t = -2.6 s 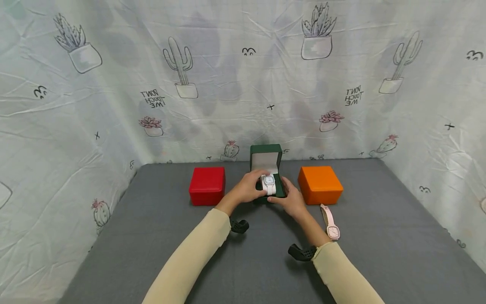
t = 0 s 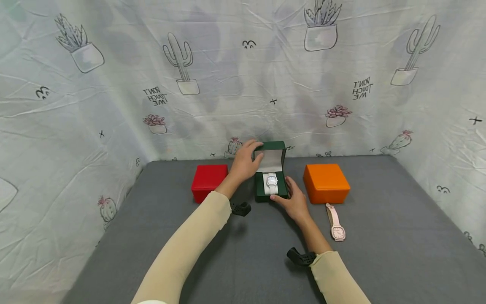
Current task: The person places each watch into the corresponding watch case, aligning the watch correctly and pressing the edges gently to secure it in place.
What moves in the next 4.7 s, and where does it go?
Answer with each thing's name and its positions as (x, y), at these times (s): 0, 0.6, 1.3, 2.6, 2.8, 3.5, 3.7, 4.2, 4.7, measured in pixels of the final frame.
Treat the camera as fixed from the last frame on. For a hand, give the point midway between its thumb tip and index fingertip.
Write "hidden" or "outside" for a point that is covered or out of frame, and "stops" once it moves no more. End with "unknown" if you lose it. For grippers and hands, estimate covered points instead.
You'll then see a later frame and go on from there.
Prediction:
green watch case: (270, 171) (271, 173) (270, 174) (271, 180) stops
left hand: (261, 149) (263, 157) (265, 158) (267, 182) (267, 186) (271, 187) (277, 186) (294, 186) (309, 187)

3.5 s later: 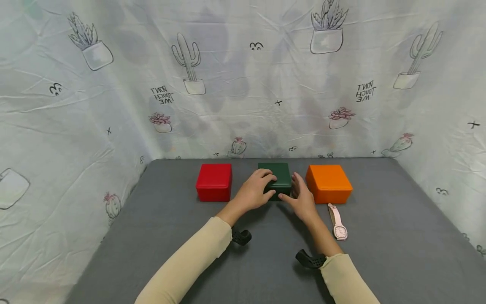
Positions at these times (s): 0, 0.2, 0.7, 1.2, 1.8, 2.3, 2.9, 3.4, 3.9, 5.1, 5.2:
left hand: (275, 187) (282, 185) (298, 185) (313, 187) (326, 190) (331, 190) (333, 190) (334, 189) (335, 187) (335, 177) (335, 176)
right hand: (286, 184) (292, 180) (320, 176) (336, 181) (341, 185) (340, 184) (341, 184) (342, 185) (341, 186) (346, 185) (346, 185)

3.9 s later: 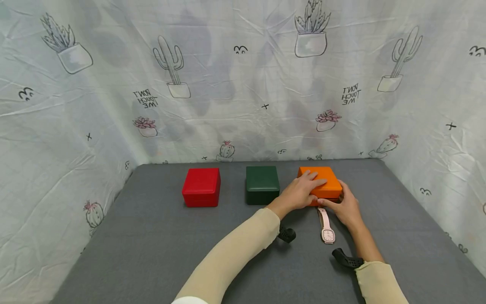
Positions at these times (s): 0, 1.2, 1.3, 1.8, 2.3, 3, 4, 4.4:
orange watch case: (320, 186) (321, 184) (320, 184) (321, 184) (321, 179) (320, 176) stops
left hand: (322, 190) (322, 180) (322, 179) (322, 176) (319, 174) (324, 170) (319, 189) (321, 189)

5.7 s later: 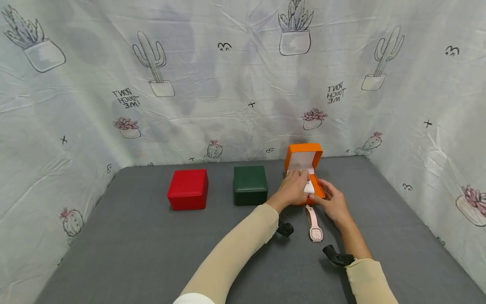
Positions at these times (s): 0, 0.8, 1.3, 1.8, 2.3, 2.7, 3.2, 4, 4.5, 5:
white watch cushion: (308, 187) (305, 185) (295, 198) (292, 206) (289, 210) (289, 213) (290, 214) (291, 211) (281, 195) (278, 189)
pink watch: (314, 225) (314, 225) (314, 225) (314, 225) (314, 224) (314, 225) (315, 224) (312, 208) (303, 198) (296, 191)
left hand: (307, 189) (307, 188) (297, 203) (294, 212) (290, 215) (291, 217) (292, 219) (293, 216) (283, 200) (280, 196)
right hand: (314, 187) (315, 187) (321, 188) (315, 211) (311, 220) (309, 222) (309, 223) (306, 204) (297, 194) (290, 187)

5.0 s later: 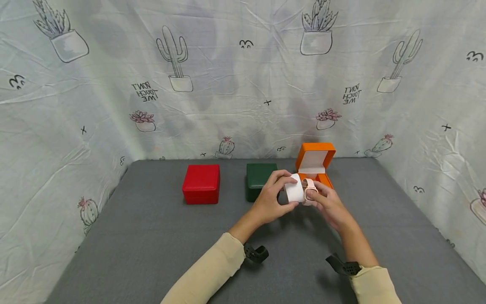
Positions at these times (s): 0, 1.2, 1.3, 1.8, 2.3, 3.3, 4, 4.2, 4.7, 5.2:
white watch cushion: (294, 188) (298, 192) (298, 192) (297, 198) (297, 192) (300, 194) (299, 194) (301, 195) (300, 194) (306, 191)

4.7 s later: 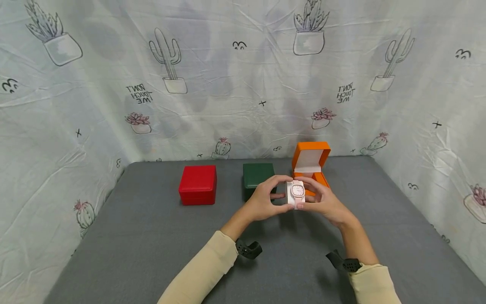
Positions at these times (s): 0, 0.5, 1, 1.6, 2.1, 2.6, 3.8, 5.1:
white watch cushion: (295, 193) (300, 190) (307, 182) (313, 179) (314, 178) (315, 180) (316, 184) (315, 186)
pink watch: (298, 193) (302, 189) (309, 181) (315, 178) (316, 177) (318, 178) (317, 183) (317, 184)
left hand: (292, 194) (298, 192) (307, 184) (313, 180) (315, 179) (316, 179) (315, 184) (308, 161)
right hand: (296, 192) (301, 188) (310, 181) (317, 179) (319, 182) (323, 182) (322, 187) (322, 189)

